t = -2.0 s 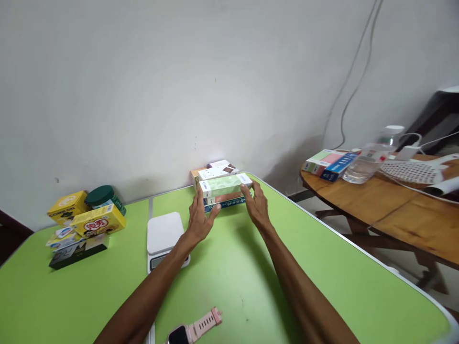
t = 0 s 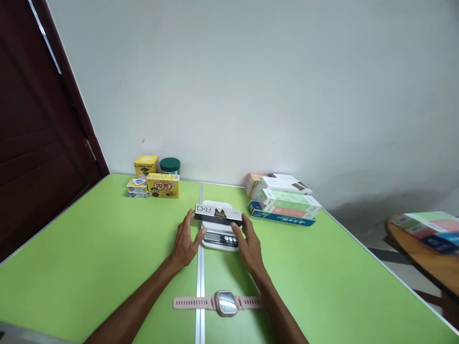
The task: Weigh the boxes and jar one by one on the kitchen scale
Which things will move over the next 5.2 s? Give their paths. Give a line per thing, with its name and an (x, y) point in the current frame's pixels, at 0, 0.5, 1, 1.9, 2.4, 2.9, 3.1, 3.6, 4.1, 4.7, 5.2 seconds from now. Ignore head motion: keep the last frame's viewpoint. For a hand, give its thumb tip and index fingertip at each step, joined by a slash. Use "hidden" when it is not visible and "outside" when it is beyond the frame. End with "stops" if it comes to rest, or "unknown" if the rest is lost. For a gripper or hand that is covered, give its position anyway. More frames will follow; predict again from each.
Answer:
black and white long box: (219, 214) (222, 215) (298, 194) (295, 192) stops
long yellow snack box: (164, 185) (164, 185) (164, 185) (164, 185) (164, 185) (167, 185) (169, 184) (194, 187) (223, 208) (225, 206) (307, 221)
left hand: (203, 230)/(192, 210) (208, 229)/(199, 211) (294, 208)/(275, 185) (296, 204)/(276, 184) (192, 216)/(185, 200) (159, 196)/(146, 184) (164, 187)/(151, 178) (184, 196)/(169, 177) (206, 219)/(194, 199) (225, 213)/(214, 196) (317, 241)/(290, 208)
right hand: (235, 223)/(241, 212) (241, 224)/(241, 213) (329, 201)/(329, 194) (312, 195)/(326, 195) (222, 203)/(223, 192) (170, 185)/(178, 178) (168, 188)/(176, 182) (196, 192)/(201, 184) (240, 215)/(245, 200) (251, 221)/(254, 206) (328, 229)/(332, 223)

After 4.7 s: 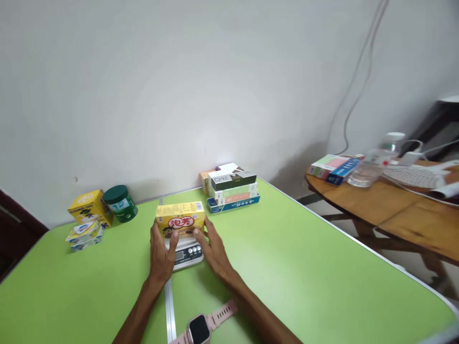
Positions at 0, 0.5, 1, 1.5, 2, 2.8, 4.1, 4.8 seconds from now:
long yellow snack box: (180, 220) (254, 201) stops
small white and yellow soap pack: (85, 235) (85, 235) (85, 235) (85, 235) (95, 233) (110, 237) (175, 228) (222, 212)
left hand: (175, 231)/(162, 215) (258, 220)/(233, 197) (245, 226)/(227, 202) (113, 249)/(87, 251) (74, 236)/(71, 236) (94, 245)/(96, 235) (171, 243)/(167, 222) (216, 225)/(210, 214)
right hand: (198, 228)/(202, 210) (263, 205)/(266, 197) (263, 211)/(272, 205) (178, 236)/(181, 224) unknown

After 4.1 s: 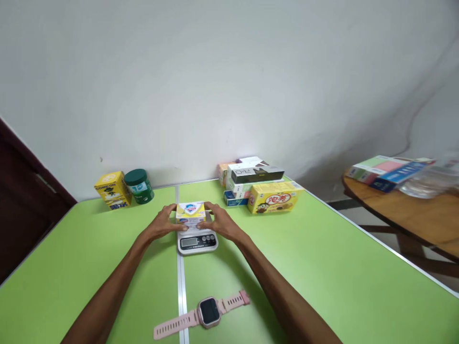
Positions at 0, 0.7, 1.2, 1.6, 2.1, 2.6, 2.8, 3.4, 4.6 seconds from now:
small white and yellow soap pack: (191, 214) (240, 204) (240, 204) (246, 205) stops
dark green jar: (139, 186) (139, 186) (139, 186) (139, 186) (139, 186) (143, 192) (145, 191) (195, 200) (224, 201)
left hand: (186, 228)/(183, 208) (233, 217)/(227, 206) (244, 218)/(235, 205) (206, 211)/(200, 197) (151, 205)/(134, 197) (153, 199)/(134, 195) (158, 203)/(135, 195) (203, 221)/(183, 201) (237, 224)/(220, 200)
right hand: (198, 225)/(197, 208) (247, 216)/(243, 200) (261, 217)/(259, 210) (237, 215)/(239, 210) (152, 174)/(150, 181) unknown

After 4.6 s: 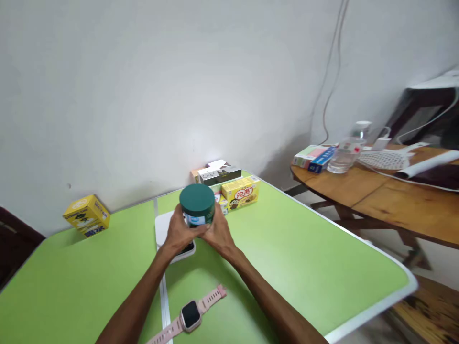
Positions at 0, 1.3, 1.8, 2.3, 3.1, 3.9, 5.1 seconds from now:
dark green jar: (197, 206) (260, 200) stops
yellow cube-shaped box: (87, 215) (87, 215) (90, 214) (89, 232) (168, 211) (169, 217) (232, 207)
left hand: (206, 225)/(191, 206) (121, 242)/(100, 241) (108, 218)/(86, 224) (105, 238)/(91, 246) (179, 227)/(158, 224) (155, 250)/(131, 234) unknown
right hand: (194, 225)/(205, 199) (156, 265)/(156, 250) (102, 222)/(113, 214) (98, 249)/(104, 238) (171, 227)/(176, 225) (199, 238)/(204, 227) (241, 227)/(247, 209)

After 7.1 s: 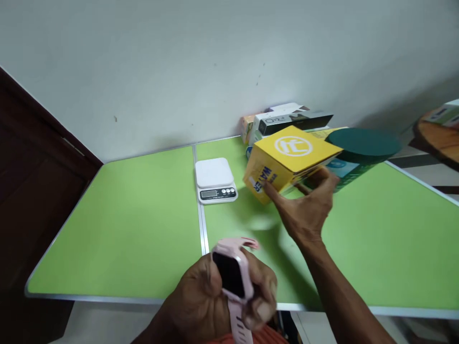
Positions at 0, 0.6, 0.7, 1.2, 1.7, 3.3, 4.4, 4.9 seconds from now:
yellow cube-shaped box: (288, 164) (209, 165) (211, 164) (219, 165) stops
pink smartwatch: (231, 272) (197, 260) (194, 255) (251, 262) (350, 306) (253, 247) (244, 241) (241, 241)
left hand: (208, 258)/(261, 282) (174, 236)/(209, 256) (171, 231)/(206, 252) (196, 215)/(273, 258) (299, 253)/(385, 299) (233, 209)/(286, 263) (253, 260)/(241, 240) (221, 192)/(204, 169)
right hand: (261, 181)/(305, 165) (200, 177)/(224, 155) (201, 177)/(227, 156) (227, 189)/(262, 156) (246, 187)/(262, 163) (211, 183)/(234, 144) (219, 179)/(231, 153) (221, 174)/(224, 164)

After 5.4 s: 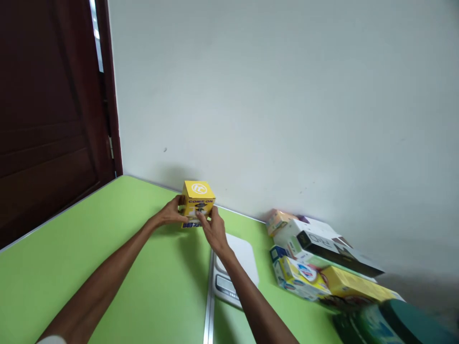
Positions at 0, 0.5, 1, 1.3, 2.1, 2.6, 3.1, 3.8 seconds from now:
dark green jar: (394, 326) (394, 326) (394, 326) (394, 326) (350, 293) (251, 239) (252, 244) (216, 204)
yellow cube-shaped box: (198, 204) (173, 187) stops
left hand: (190, 221)/(189, 200) (174, 199)/(172, 190) (173, 199)/(160, 184) (302, 298)/(286, 250) outside/(315, 276) (254, 271)/(236, 238) (241, 276)/(221, 227) (210, 224)/(204, 202)
right hand: (198, 211)/(203, 211) (173, 198)/(177, 193) (201, 220)/(209, 203) outside outside/(363, 304) (273, 260)/(258, 250) (292, 275)/(276, 259) (206, 215)/(219, 207)

